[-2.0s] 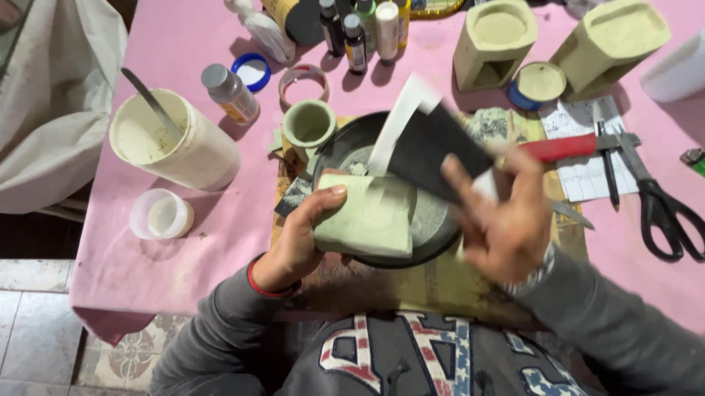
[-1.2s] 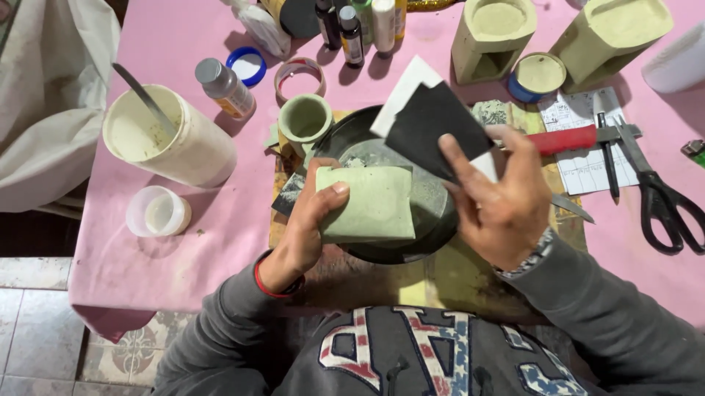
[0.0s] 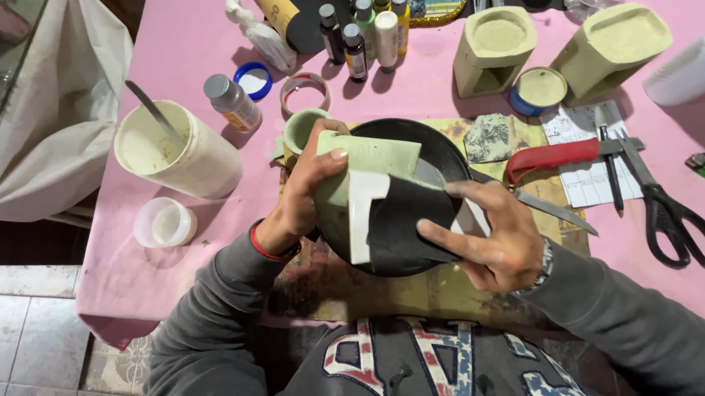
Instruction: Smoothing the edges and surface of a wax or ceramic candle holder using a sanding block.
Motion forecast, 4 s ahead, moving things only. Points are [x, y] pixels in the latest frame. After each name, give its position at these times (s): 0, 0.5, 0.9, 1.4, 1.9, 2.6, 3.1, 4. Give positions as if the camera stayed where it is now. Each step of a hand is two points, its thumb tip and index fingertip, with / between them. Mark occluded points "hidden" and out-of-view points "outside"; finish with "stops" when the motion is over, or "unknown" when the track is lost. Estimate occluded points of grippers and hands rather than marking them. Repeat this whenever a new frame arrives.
sanding block with black sandpaper: [405, 222] [388, 230] [393, 252] [388, 235] [391, 238] [401, 225] [402, 207] [395, 213]
left hand: [337, 156]/[348, 140] [341, 166]/[353, 148] [336, 168]/[349, 145] [343, 167]/[355, 148] [344, 171]/[352, 149] [342, 183]/[354, 150] stops
right hand: [465, 250]/[425, 227] [446, 236]/[408, 232] [460, 262]/[415, 253] [451, 248]/[410, 236] [453, 247]/[412, 239] [457, 242]/[419, 227] [456, 236]/[422, 210] [453, 242]/[416, 216]

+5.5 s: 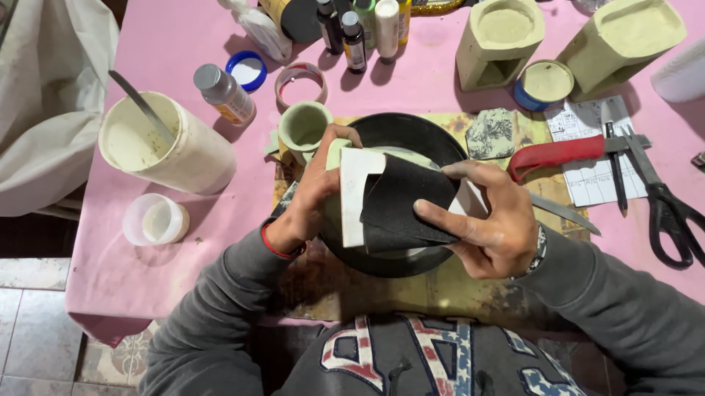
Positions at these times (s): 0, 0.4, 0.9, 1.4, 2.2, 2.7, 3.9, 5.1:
sanding block with black sandpaper: [401, 202] [399, 229] [407, 197] [463, 122] [424, 244] [405, 249] [387, 240] [399, 203]
left hand: [346, 175]/[357, 150] [341, 171]/[347, 140] [342, 171]/[350, 141] [337, 156]/[354, 149] [347, 161]/[353, 155] [336, 167]/[348, 144] [335, 161]/[350, 142] [337, 169]/[348, 145]
right hand: [450, 228]/[420, 207] [461, 249]/[417, 234] [446, 226]/[426, 199] [494, 170]/[484, 137] [487, 261]/[446, 245] [472, 255]/[428, 247] [449, 248]/[409, 239] [449, 224]/[418, 203]

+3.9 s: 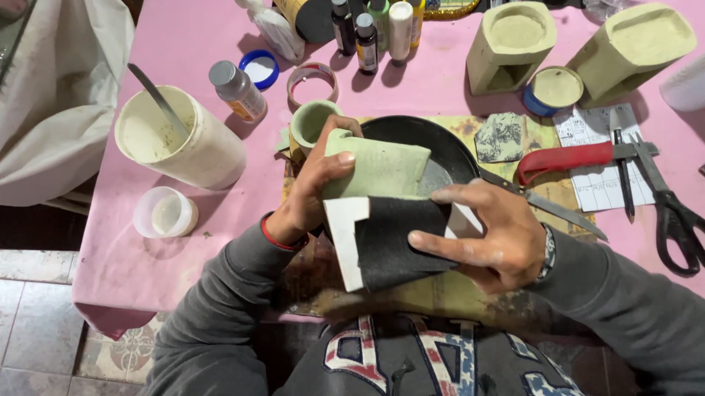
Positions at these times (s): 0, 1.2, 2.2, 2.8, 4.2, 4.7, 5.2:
pale green candle holder: [374, 172] [374, 173] [377, 175] [379, 176] [373, 172] [377, 153] [387, 142]
sanding block with black sandpaper: [394, 241] [407, 204] [397, 235] [402, 224] [421, 243] [430, 203] [410, 240]
left hand: [345, 161]/[359, 142] [347, 168]/[357, 145] [351, 168]/[361, 145] [353, 169]/[363, 147] [347, 161]/[350, 139] [354, 159]/[358, 117] [376, 155]/[373, 89]
right hand: [457, 250]/[417, 240] [457, 226]/[428, 204] [461, 246]/[419, 238] [443, 239]/[421, 226] [488, 259]/[444, 241] [485, 225]/[453, 205] [472, 255]/[433, 242]

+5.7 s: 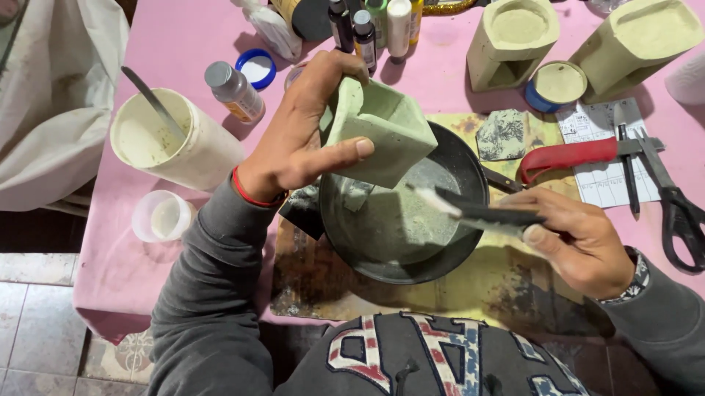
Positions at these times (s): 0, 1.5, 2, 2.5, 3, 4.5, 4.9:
pale green candle holder: [379, 133] [378, 217] [384, 224] [385, 221] [377, 223] [414, 193] [418, 227]
sanding block with black sandpaper: [476, 213] [410, 169] [429, 153] [423, 147] [417, 160] [467, 160] [442, 149]
left hand: [366, 150]/[355, 84] [339, 174]/[372, 172] [343, 185]/[389, 194] [341, 182]/[391, 189] [333, 181]/[382, 190] [407, 227]/[439, 138] [370, 272]/[452, 232]
right hand: [527, 235]/[505, 218] [448, 217]/[431, 186] [464, 213]/[452, 172] [452, 206]/[443, 167] [448, 222]/[441, 177] [499, 163]/[458, 162] [476, 164]/[436, 160]

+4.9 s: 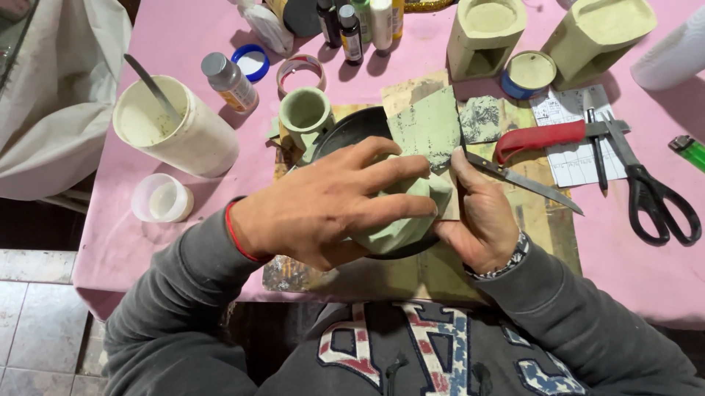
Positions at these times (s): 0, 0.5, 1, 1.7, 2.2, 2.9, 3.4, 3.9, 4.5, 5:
pale green candle holder: [401, 206] [408, 186] [393, 181] [371, 185] [367, 186] [369, 186] [361, 183] stops
sanding block with black sandpaper: [427, 134] [462, 101] [472, 101] [494, 116] [456, 128] [417, 131] [419, 162] [408, 136] [407, 132] [441, 128]
left hand: [355, 254]/[433, 208] [435, 253]/[368, 138] [392, 231]/[351, 127] [342, 224]/[347, 132] [324, 181]/[365, 140] [331, 188]/[359, 142] [327, 185]/[352, 138] [325, 181]/[357, 143] [321, 174]/[354, 138] [320, 182]/[352, 143]
right hand: [461, 148]/[422, 145] [493, 131]/[458, 112] [499, 149]/[466, 135] [552, 162]/[494, 143] [467, 193]/[474, 152] [439, 193]/[432, 149] [440, 222]/[436, 184] [430, 201]/[425, 157] [425, 195]/[422, 153] [461, 189]/[454, 146]

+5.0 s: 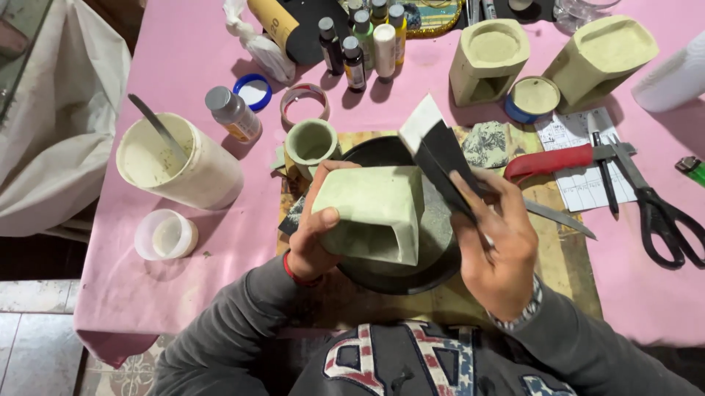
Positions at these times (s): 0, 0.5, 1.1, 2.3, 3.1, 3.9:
sanding block with black sandpaper: [443, 160] [418, 177] [422, 190] [429, 185] [458, 160] [443, 181]
right hand: [464, 216]/[456, 177] [442, 234]/[440, 197] [447, 247]/[440, 210] [454, 242]/[446, 207] [478, 222]/[469, 181] [451, 239]/[449, 202]

